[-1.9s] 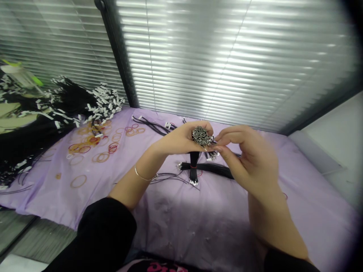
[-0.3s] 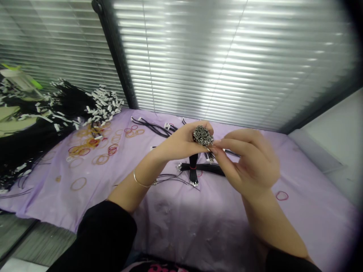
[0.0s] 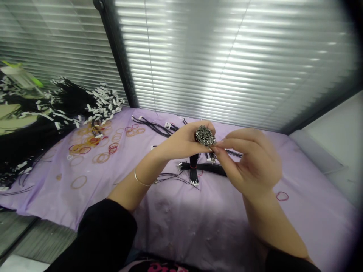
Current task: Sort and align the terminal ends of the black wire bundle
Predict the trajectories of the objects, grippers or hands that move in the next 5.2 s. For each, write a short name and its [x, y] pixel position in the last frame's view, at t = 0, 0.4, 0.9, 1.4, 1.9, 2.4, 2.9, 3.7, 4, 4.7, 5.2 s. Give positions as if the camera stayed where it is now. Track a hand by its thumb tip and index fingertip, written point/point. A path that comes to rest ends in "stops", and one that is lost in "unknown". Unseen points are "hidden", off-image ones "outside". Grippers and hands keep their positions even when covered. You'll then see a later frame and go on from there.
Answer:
black wire bundle with metal terminals: [205, 138] [205, 139] [206, 142] [202, 139] [205, 134] [205, 135] [206, 136] [205, 136] [207, 136] [199, 137] [198, 130]
left hand: [218, 154]/[211, 142] [219, 154]/[211, 142] [220, 158]/[210, 144] [216, 156]/[209, 143] [223, 149]/[211, 137] [219, 149]/[211, 138] [220, 149]/[211, 139] [217, 150]/[212, 140] [218, 149]/[212, 140] [209, 157]/[205, 139] [213, 144]/[205, 133]
right hand: [216, 147]/[219, 146] [216, 146]/[220, 146] [217, 148]/[223, 148] [219, 151]/[225, 152] [218, 148]/[222, 147] [214, 148]/[215, 147] [216, 145]/[221, 145] [215, 146]/[220, 148] [218, 147]/[221, 148] [213, 144]/[218, 148] [212, 144]/[215, 147]

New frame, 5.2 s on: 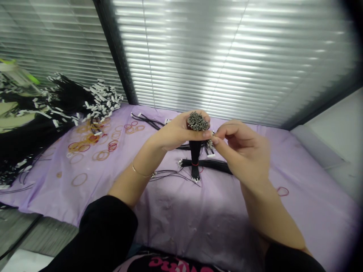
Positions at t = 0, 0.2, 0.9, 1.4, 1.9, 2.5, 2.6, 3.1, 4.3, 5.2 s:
black wire bundle with metal terminals: [198, 125] [197, 125] [198, 127] [200, 127] [204, 127] [208, 126] [207, 123] [201, 124] [203, 131] [201, 125]
left hand: [214, 139]/[205, 128] [213, 140]/[205, 129] [214, 144]/[207, 130] [214, 143]/[206, 127] [217, 143]/[207, 129] [220, 140]/[211, 127] [222, 135]/[209, 126] [219, 134]/[206, 126] [221, 144]/[208, 131] [219, 137]/[206, 128]
right hand: [212, 139]/[216, 142] [213, 140]/[217, 143] [215, 142]/[209, 138] [212, 145]/[206, 141] [210, 143]/[210, 141] [216, 135]/[220, 139] [217, 135]/[219, 139] [229, 136]/[230, 131] [220, 140]/[220, 140] [221, 143]/[216, 138]

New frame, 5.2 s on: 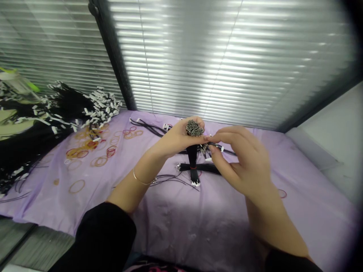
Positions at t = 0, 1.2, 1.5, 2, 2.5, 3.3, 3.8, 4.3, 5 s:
black wire bundle with metal terminals: [196, 131] [196, 133] [196, 133] [192, 133] [195, 137] [192, 141] [196, 136] [201, 142] [200, 143]
left hand: [213, 142]/[201, 133] [209, 144]/[202, 135] [209, 144]/[202, 135] [207, 146]/[199, 135] [208, 150]/[199, 136] [205, 159]/[196, 142] [215, 150]/[202, 140] [211, 156]/[206, 146] [210, 156]/[206, 145]
right hand: [215, 147]/[210, 144] [212, 147]/[206, 142] [211, 147]/[206, 142] [210, 147]/[204, 145] [206, 147]/[207, 147] [205, 147]/[206, 149] [212, 148]/[214, 147] stops

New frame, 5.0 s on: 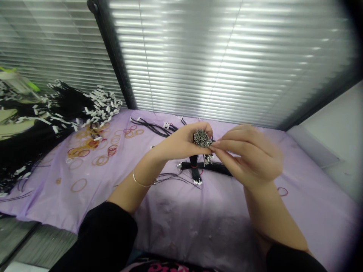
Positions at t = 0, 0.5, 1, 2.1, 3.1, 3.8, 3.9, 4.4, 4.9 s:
black wire bundle with metal terminals: [202, 141] [203, 141] [197, 131] [202, 138] [199, 130] [200, 134] [201, 135] [203, 139] [202, 139]
left hand: [212, 154]/[209, 143] [216, 155]/[208, 143] [217, 141]/[205, 135] [214, 150]/[207, 141] [221, 134]/[205, 132] [222, 146]/[206, 137] [221, 148]/[206, 137] [219, 153]/[208, 142] [215, 152]/[208, 141]
right hand: [214, 148]/[215, 147] [214, 150]/[216, 149] [217, 141]/[220, 141] [212, 146]/[213, 145] [216, 140]/[219, 140] [221, 140]/[223, 138] [220, 141]/[219, 139] [221, 140]/[222, 145] [217, 148]/[215, 147]

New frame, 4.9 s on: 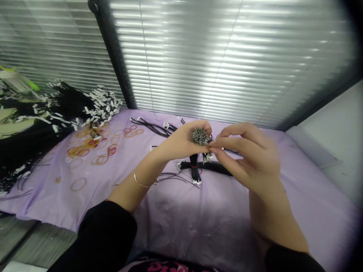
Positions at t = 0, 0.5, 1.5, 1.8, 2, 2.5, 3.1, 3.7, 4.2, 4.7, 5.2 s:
black wire bundle with metal terminals: [201, 138] [201, 139] [198, 135] [199, 137] [200, 141] [203, 150] [203, 153] [198, 144] [200, 146] [202, 150] [203, 152]
left hand: [214, 151]/[207, 140] [219, 154]/[206, 141] [218, 148]/[204, 137] [220, 152]/[206, 141] [219, 158]/[208, 144] [218, 168]/[210, 153] [221, 170]/[214, 154] [223, 164]/[211, 147] [219, 167]/[212, 148] [222, 170]/[215, 152] [222, 168]/[215, 151]
right hand: [216, 148]/[214, 146] [217, 144]/[216, 145] [217, 148]/[218, 148] [225, 157]/[225, 155] [224, 154]/[227, 149] [213, 158]/[216, 156] [215, 160]/[219, 161] [219, 161]/[221, 162] [217, 156]/[220, 155] [215, 159]/[216, 158] [215, 157]/[214, 159]

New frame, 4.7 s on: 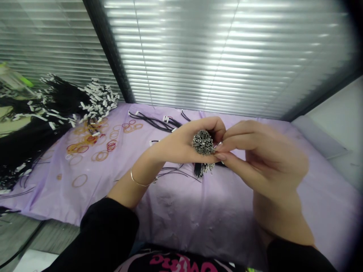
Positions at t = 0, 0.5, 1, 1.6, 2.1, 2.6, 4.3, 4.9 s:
black wire bundle with metal terminals: [204, 144] [205, 146] [205, 144] [205, 145] [204, 146] [206, 147] [197, 130] [197, 135]
left hand: [225, 165]/[217, 146] [225, 163]/[218, 144] [222, 160]/[219, 144] [222, 159]/[217, 146] [221, 161]/[217, 147] [219, 159]/[217, 147] [222, 141]/[213, 135] [214, 149]/[208, 138]

